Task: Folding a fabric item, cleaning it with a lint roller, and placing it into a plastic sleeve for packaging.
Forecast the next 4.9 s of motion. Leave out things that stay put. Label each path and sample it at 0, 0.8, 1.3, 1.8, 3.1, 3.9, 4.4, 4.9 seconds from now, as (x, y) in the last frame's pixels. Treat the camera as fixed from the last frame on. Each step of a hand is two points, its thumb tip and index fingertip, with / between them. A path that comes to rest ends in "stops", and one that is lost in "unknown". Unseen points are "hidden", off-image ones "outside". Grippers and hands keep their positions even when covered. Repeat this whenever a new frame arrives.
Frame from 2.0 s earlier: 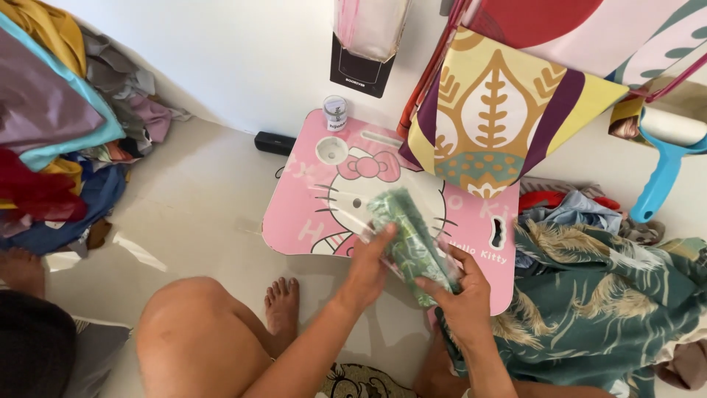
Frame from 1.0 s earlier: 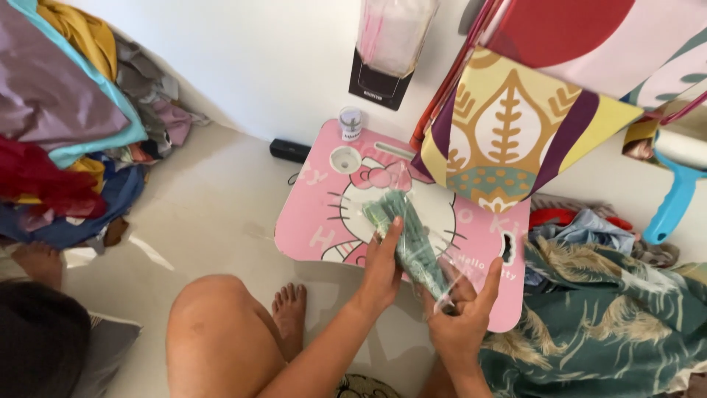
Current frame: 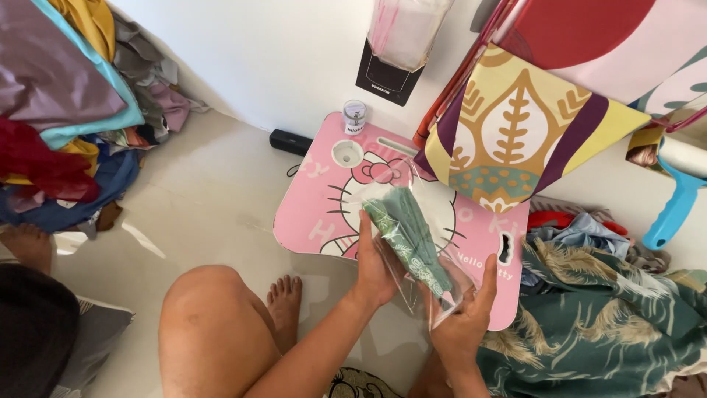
green floral folded fabric in clear plastic sleeve: (409, 243) (400, 238) (399, 235) (403, 234) (410, 248) (416, 254) (417, 257) (419, 259)
left hand: (363, 211)/(414, 213) (349, 204)/(400, 201) (376, 203)/(390, 209) (381, 205)/(396, 210) (385, 198)/(390, 209) (392, 212)/(414, 230) (402, 216)/(412, 224) (385, 222)/(420, 223)
right hand: (421, 289)/(491, 259) (413, 296)/(472, 256) (408, 304)/(450, 282) (409, 302)/(424, 287) (397, 309)/(398, 267) (414, 308)/(401, 268) (397, 312)/(396, 272) (418, 317)/(410, 263)

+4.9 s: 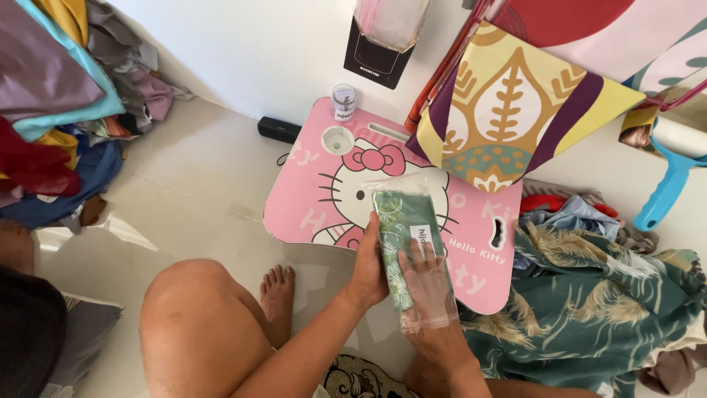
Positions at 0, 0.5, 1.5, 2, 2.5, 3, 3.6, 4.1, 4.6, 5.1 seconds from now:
green floral folded fabric in clear plastic sleeve: (411, 248) (414, 250) (414, 253) (401, 247) (409, 241) (413, 237) (410, 236) (405, 233) (416, 264) (406, 262)
left hand: (376, 212)/(412, 211) (384, 215)/(413, 231) (407, 215)/(424, 220) (451, 275)/(428, 237) (462, 276)/(440, 225) (481, 303)/(462, 240) (485, 311)/(462, 247) (485, 309)/(466, 240) (389, 197)/(377, 211) (367, 188)/(356, 225)
right hand: (411, 306)/(402, 252) (394, 312)/(404, 251) (403, 293)/(417, 240) (474, 265)/(423, 254) (492, 268)/(434, 241) (497, 274)/(446, 248) (493, 259)/(439, 231) (510, 273)/(441, 234) (512, 284)/(448, 249) (444, 272)/(432, 273)

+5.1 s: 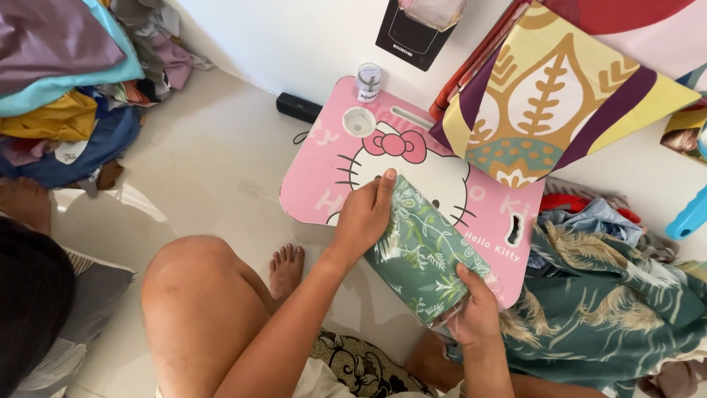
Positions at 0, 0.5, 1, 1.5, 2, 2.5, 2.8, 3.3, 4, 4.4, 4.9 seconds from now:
green floral folded fabric in clear plastic sleeve: (423, 250) (419, 233) (414, 218) (415, 215) (397, 180) (460, 226) (447, 243) (448, 244) (454, 214) (429, 221) (426, 219)
left hand: (392, 172)/(376, 208) (395, 180)/(416, 199) (384, 175)/(406, 179) (393, 183)/(404, 186) (361, 175)/(380, 167) (374, 196)/(393, 182) (428, 230)/(417, 204) (425, 214)/(418, 217) (437, 216)/(448, 196) (386, 246)/(398, 234) (388, 246)/(390, 247)
right hand: (460, 264)/(446, 264) (424, 284)/(414, 235) (414, 272)/(406, 238) (413, 281)/(426, 236) (439, 276)/(482, 243) (503, 262)/(509, 256) (492, 263)/(493, 250) (522, 248)/(492, 241) (491, 227)/(493, 224) (421, 275)/(435, 249) (432, 274)/(431, 266)

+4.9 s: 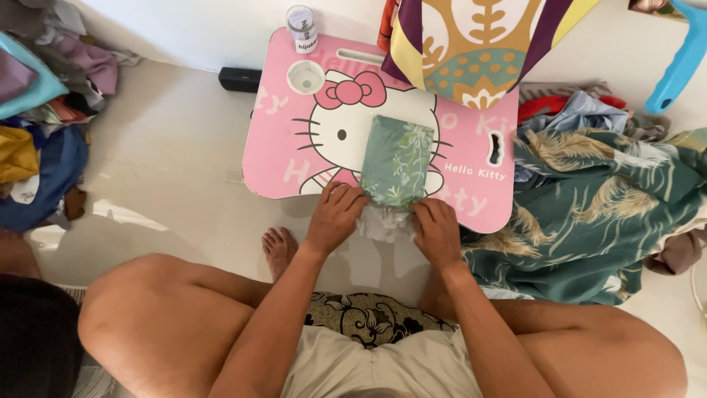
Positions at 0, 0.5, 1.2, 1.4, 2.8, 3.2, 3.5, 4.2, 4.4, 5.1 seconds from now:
green floral folded fabric in clear plastic sleeve: (397, 161) (396, 155) (394, 156) (394, 155) (396, 150) (394, 151) (394, 151) (395, 146) (397, 145) (416, 153)
left hand: (362, 199)/(366, 199) (362, 196)/(368, 199) (356, 202)/(357, 199) (357, 201)/(357, 201) (359, 195)/(358, 198) (362, 197)/(363, 199) (360, 195)/(364, 192) (358, 179)/(367, 176) (374, 182)/(372, 167) (389, 161)/(381, 144)
right hand: (416, 215)/(413, 207) (427, 215)/(417, 206) (426, 214)/(417, 204) (424, 208)/(418, 202) (426, 208)/(417, 202) (429, 206)/(419, 198) (427, 203)/(426, 187) (430, 189)/(420, 186) (425, 187)/(424, 179) (439, 165)/(444, 152)

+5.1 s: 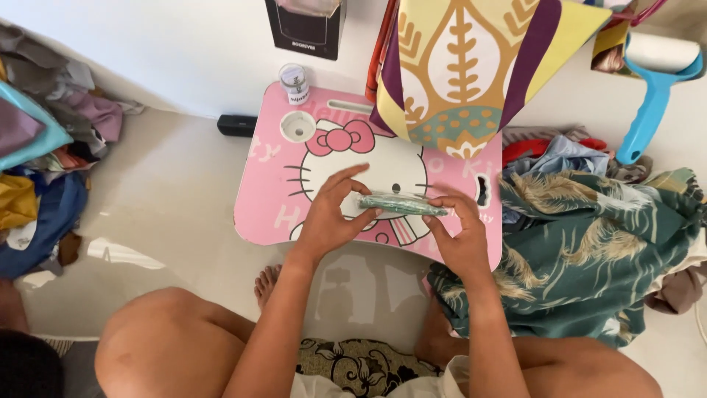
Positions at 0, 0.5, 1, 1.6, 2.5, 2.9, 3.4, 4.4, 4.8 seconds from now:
green floral folded fabric in clear plastic sleeve: (402, 205) (400, 185) (374, 208) (368, 201) (370, 198) stops
left hand: (376, 212)/(368, 196) (382, 181)/(373, 172) (395, 174)/(379, 170) (393, 172)/(391, 155) (371, 195)/(370, 171) stops
right hand: (425, 215)/(430, 203) (422, 200)/(432, 180) (402, 211)/(422, 206) (413, 211)/(423, 198) (373, 196)/(383, 174) stops

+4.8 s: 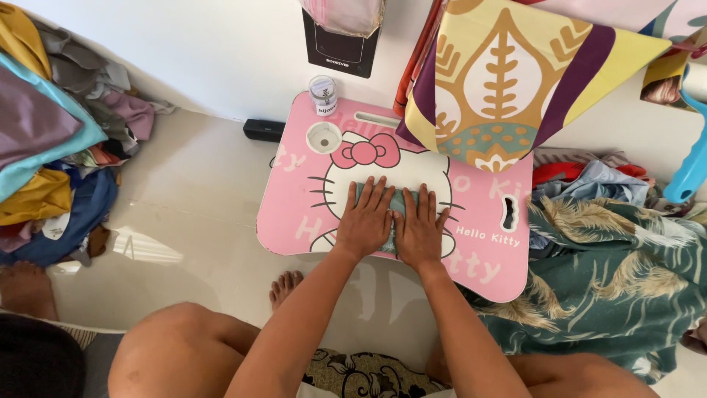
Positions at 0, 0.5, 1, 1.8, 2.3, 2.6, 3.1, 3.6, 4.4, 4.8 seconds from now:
green floral folded fabric in clear plastic sleeve: (394, 214) (393, 215) (392, 219) (389, 213) (388, 215) (389, 215) (389, 219) (406, 217) outside outside
left hand: (392, 212)/(392, 187) (392, 212)/(393, 188) (390, 212)/(393, 187) (400, 216)/(389, 189) (400, 216)/(388, 189) (398, 216)/(388, 189) (400, 219)/(388, 191) (405, 218)/(386, 176) outside outside
right hand: (395, 211)/(405, 191) (395, 211)/(405, 191) (394, 211)/(405, 190) (384, 213)/(393, 187) (383, 213)/(392, 187) (383, 212)/(392, 186) (411, 216)/(438, 196) (425, 219)/(446, 199) outside outside

